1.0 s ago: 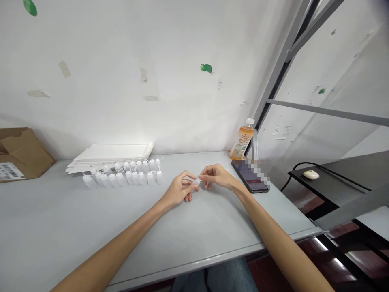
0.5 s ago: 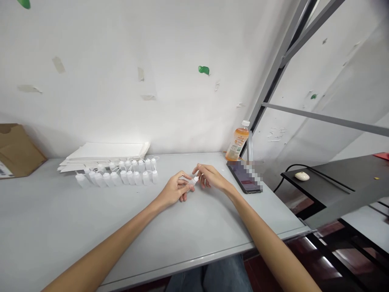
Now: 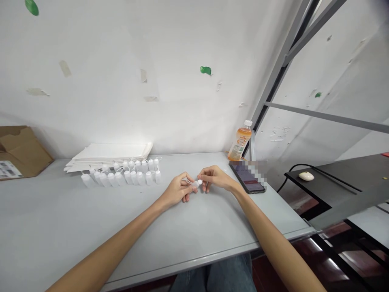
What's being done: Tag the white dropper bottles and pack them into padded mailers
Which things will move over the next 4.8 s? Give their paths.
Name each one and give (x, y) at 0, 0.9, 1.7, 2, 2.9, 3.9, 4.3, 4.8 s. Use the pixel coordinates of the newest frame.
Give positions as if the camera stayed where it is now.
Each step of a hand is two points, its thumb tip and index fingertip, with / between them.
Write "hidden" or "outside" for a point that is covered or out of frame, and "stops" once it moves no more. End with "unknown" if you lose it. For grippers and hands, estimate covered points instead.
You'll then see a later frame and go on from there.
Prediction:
white dropper bottle: (196, 184) (193, 183) (191, 183) (189, 183) (190, 181) stops
left hand: (199, 185)/(192, 184) (198, 185)/(191, 183) (199, 183)/(191, 180) (196, 185)/(190, 183) (198, 184)/(191, 180) (193, 182)/(192, 175) (188, 182)/(192, 179) (191, 178)/(192, 180)
right hand: (197, 178)/(200, 182) (196, 178)/(200, 181) (195, 179)/(195, 179) (193, 178)/(200, 182) (193, 174)/(202, 183) (202, 166)/(202, 168) (198, 168)/(196, 167) (198, 169)/(198, 168)

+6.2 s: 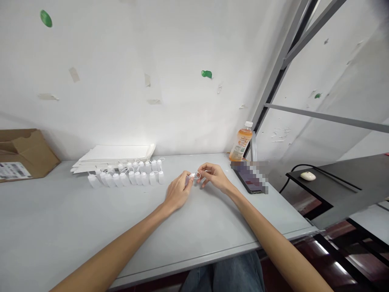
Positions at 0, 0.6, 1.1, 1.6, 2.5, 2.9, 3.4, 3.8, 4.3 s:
white dropper bottle: (190, 178) (190, 178) (191, 180) (191, 181) (190, 175) (191, 175) (185, 165) (168, 165) (167, 166)
left hand: (192, 177)/(192, 179) (192, 178)/(192, 180) (192, 179)/(193, 180) (192, 182)/(192, 182) (192, 174)/(194, 178) (191, 175)/(193, 182) (170, 156)/(175, 157) (122, 142)/(133, 148) (117, 142)/(131, 148)
right hand: (199, 172)/(199, 173) (198, 172)/(199, 175) (198, 174)/(198, 177) (196, 177)/(196, 180) (194, 180)/(191, 175) (192, 179)/(191, 176) (183, 164)/(186, 162) (169, 166)/(168, 163) (169, 167)/(168, 163)

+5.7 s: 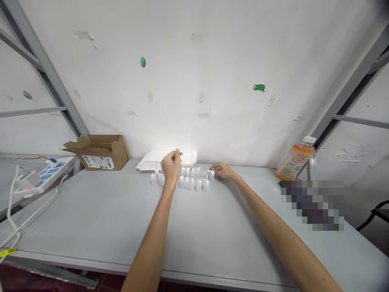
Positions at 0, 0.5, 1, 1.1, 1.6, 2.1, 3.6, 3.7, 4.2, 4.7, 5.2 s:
white dropper bottle: (204, 172) (222, 164) (223, 184) (219, 187) (214, 186) stops
white padded mailer: (164, 157) (164, 157) (164, 157) (164, 157) (164, 157) (164, 157) (174, 158) (174, 156) (179, 138) (229, 210) (209, 225)
left hand: (178, 149)/(183, 156) (179, 149)/(184, 155) (181, 149)/(186, 157) (181, 150)/(186, 157) (181, 151)/(185, 156) (164, 158)/(171, 152) (161, 159)/(161, 164) (161, 159)/(161, 164) (170, 141)/(172, 140) (207, 205)/(211, 205) (214, 240)/(200, 219)
right hand: (212, 173)/(209, 172) (226, 165)/(227, 166) (231, 183)/(228, 183) (227, 184)/(223, 185) (217, 183)/(214, 181) (235, 174)/(234, 174) (242, 177)/(241, 184) stops

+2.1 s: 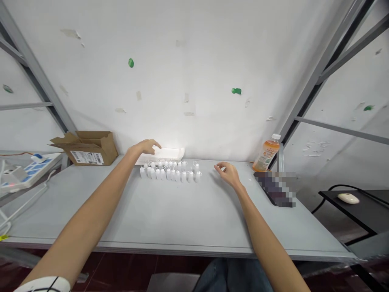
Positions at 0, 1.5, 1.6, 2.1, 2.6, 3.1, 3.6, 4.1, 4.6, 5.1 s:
white dropper bottle: (198, 176) (198, 176) (198, 176) (198, 176) (198, 176) (198, 176) (198, 176) (216, 184) hidden hidden
white padded mailer: (163, 152) (162, 152) (162, 151) (165, 134) (199, 187) (187, 204) (185, 204) (185, 202) (182, 202) (181, 201)
left hand: (152, 153)/(160, 148) (150, 155)/(150, 159) (150, 154)/(150, 159) (157, 137)/(160, 137) (187, 190)/(190, 190) (193, 219)/(183, 204) (210, 214)/(203, 200) (206, 194)/(205, 200) (201, 185)/(202, 192) (200, 186)/(200, 192)
right hand: (216, 166)/(216, 167) (222, 169)/(222, 175) stops

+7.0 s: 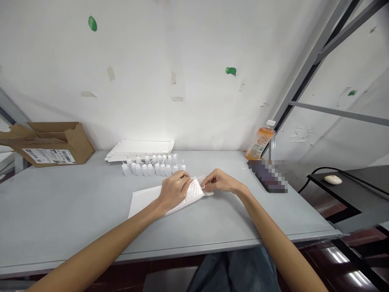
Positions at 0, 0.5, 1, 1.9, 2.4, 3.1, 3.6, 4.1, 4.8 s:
white padded mailer: (170, 198) (169, 196) (167, 197) (194, 199) (197, 174) (200, 153) stops
left hand: (190, 178)/(191, 184) (189, 175)/(189, 181) (189, 176)/(189, 182) (195, 181)/(197, 179) (196, 184)/(194, 186) (138, 147)/(144, 144) (142, 152)/(146, 148) (142, 154)/(146, 149) (140, 146)/(145, 146)
right hand: (205, 188)/(202, 192) (203, 187)/(199, 190) (203, 191)/(202, 196) (222, 166)/(227, 170) unknown

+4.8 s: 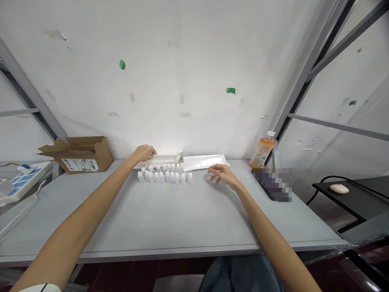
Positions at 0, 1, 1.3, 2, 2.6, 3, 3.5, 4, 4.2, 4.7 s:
white dropper bottle: (190, 178) (234, 173) (237, 172) (229, 174) (221, 186) hidden hidden hidden hidden hidden
white dropper bottle: (184, 178) (184, 178) (184, 178) (184, 178) (184, 178) (184, 178) (184, 178) (202, 176) (220, 170) (214, 173)
white padded mailer: (159, 158) (228, 158) (225, 188) (197, 202) (193, 198) (192, 198) (188, 197) (188, 196) (188, 196) (186, 192)
left hand: (153, 156)/(156, 155) (208, 162)/(213, 165) (205, 190)/(213, 189) (215, 220)/(213, 198) (212, 203)/(211, 191) (211, 201)/(210, 188) (207, 203)/(208, 193) (207, 204)/(209, 193) (207, 202)/(208, 192) (202, 191)/(203, 181)
right hand: (209, 169)/(209, 170) (237, 164)/(237, 166) (238, 167)/(237, 169) (232, 167)/(232, 169) (225, 183)/(224, 184) (215, 196)/(218, 201) (210, 176)/(208, 174) (205, 177)/(204, 175) (217, 172)/(218, 171) (214, 174)/(213, 169)

